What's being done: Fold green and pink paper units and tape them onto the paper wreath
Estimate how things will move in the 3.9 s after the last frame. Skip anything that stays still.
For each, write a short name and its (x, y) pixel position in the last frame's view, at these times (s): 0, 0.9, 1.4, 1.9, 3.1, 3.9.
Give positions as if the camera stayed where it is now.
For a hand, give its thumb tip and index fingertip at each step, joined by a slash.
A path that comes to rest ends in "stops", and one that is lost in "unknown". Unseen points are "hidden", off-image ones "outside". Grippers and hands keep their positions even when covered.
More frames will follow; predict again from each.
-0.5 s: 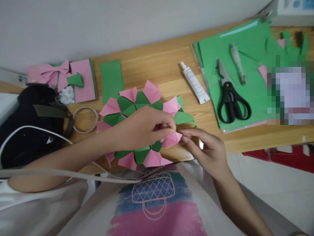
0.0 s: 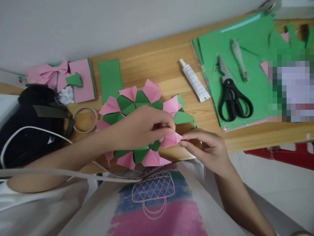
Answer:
green and pink paper wreath: (139, 127) (141, 127) (144, 129) (144, 133) (137, 131) (134, 133)
left hand: (168, 129)/(170, 138) (173, 130)/(171, 139) (176, 134)/(176, 142) (177, 136)/(177, 144) (168, 127)/(165, 135) (158, 149)/(162, 145)
right hand: (182, 143)/(180, 141) (180, 139)/(180, 140) (184, 140)/(180, 134) (190, 145)/(192, 146) (181, 144)/(182, 139) (178, 141)/(178, 139)

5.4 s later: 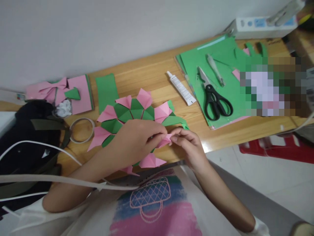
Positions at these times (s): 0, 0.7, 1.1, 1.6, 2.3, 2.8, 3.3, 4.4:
green and pink paper wreath: (133, 132) (127, 141) (127, 146) (126, 146) (124, 108) (124, 107) (124, 107) (127, 108)
left hand: (161, 133)/(158, 145) (150, 149)/(160, 145) (143, 203)/(149, 207) (162, 176)/(161, 170) (136, 129)/(142, 136) (129, 133)/(131, 143) (137, 133)/(134, 138) (153, 136)/(152, 134)
right hand: (171, 138)/(170, 137) (162, 156)/(162, 156) (177, 184)/(174, 178) (165, 147)/(168, 148) (147, 130)/(146, 123) (149, 131)/(152, 121) (148, 130)/(149, 117) (158, 130)/(156, 129)

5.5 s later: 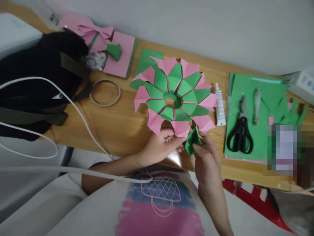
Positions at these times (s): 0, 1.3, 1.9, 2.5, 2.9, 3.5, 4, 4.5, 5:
green and pink paper wreath: (172, 100) (172, 100) (173, 101) (175, 101) (174, 101) (180, 104) (182, 103) stops
left hand: (188, 140)/(184, 142) (191, 146)/(187, 142) (185, 141)/(180, 142) (172, 131)/(169, 137) (162, 156)/(169, 157) (172, 127)/(172, 135) (182, 132)/(181, 135) (181, 133)/(184, 135) (184, 134)/(181, 134)
right hand: (192, 144)/(194, 130) (192, 147)/(194, 127) (195, 139)/(194, 131) (195, 137)/(190, 134) (194, 135)/(189, 132) (198, 133)/(190, 130) stops

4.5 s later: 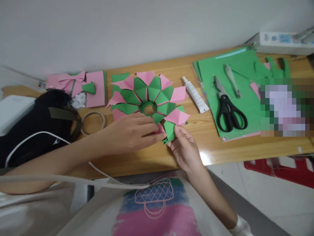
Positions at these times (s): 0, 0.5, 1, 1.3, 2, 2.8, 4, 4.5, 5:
green and pink paper wreath: (148, 108) (148, 108) (149, 106) (150, 106) (151, 105) (152, 105) (154, 106) (154, 104) (155, 102)
left hand: (156, 136)/(163, 136) (158, 136)/(161, 136) (162, 135)/(161, 132) (161, 133)/(162, 131) (160, 138)/(166, 136) (158, 141)/(166, 139) (160, 140)/(163, 137) (161, 135)/(166, 131) (160, 133)/(165, 130)

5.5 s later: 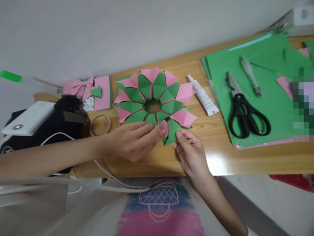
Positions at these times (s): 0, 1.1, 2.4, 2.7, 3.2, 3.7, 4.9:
left hand: (158, 140)/(162, 137) (160, 140)/(163, 137) (163, 140)/(164, 141) (164, 139)/(166, 141) (159, 140)/(170, 139) (162, 138)/(172, 136) (165, 122)/(162, 127)
right hand: (177, 132)/(175, 130) (176, 132)/(174, 132) (174, 134)/(176, 131) (172, 135)/(173, 131) (171, 135)/(171, 130) (172, 133)/(171, 128) (177, 131)/(172, 134)

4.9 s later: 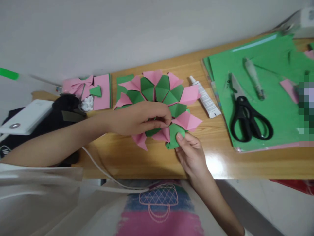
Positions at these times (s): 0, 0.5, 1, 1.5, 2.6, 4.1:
left hand: (167, 124)/(163, 130) (167, 127)/(164, 133) (169, 131)/(165, 134) (168, 126)/(166, 130) (171, 124)/(168, 128) (177, 120)/(176, 123)
right hand: (178, 134)/(173, 136) (171, 134)/(172, 133) (171, 134)/(171, 134) (172, 134)/(170, 131) (180, 133)/(174, 132) (188, 128)/(187, 127)

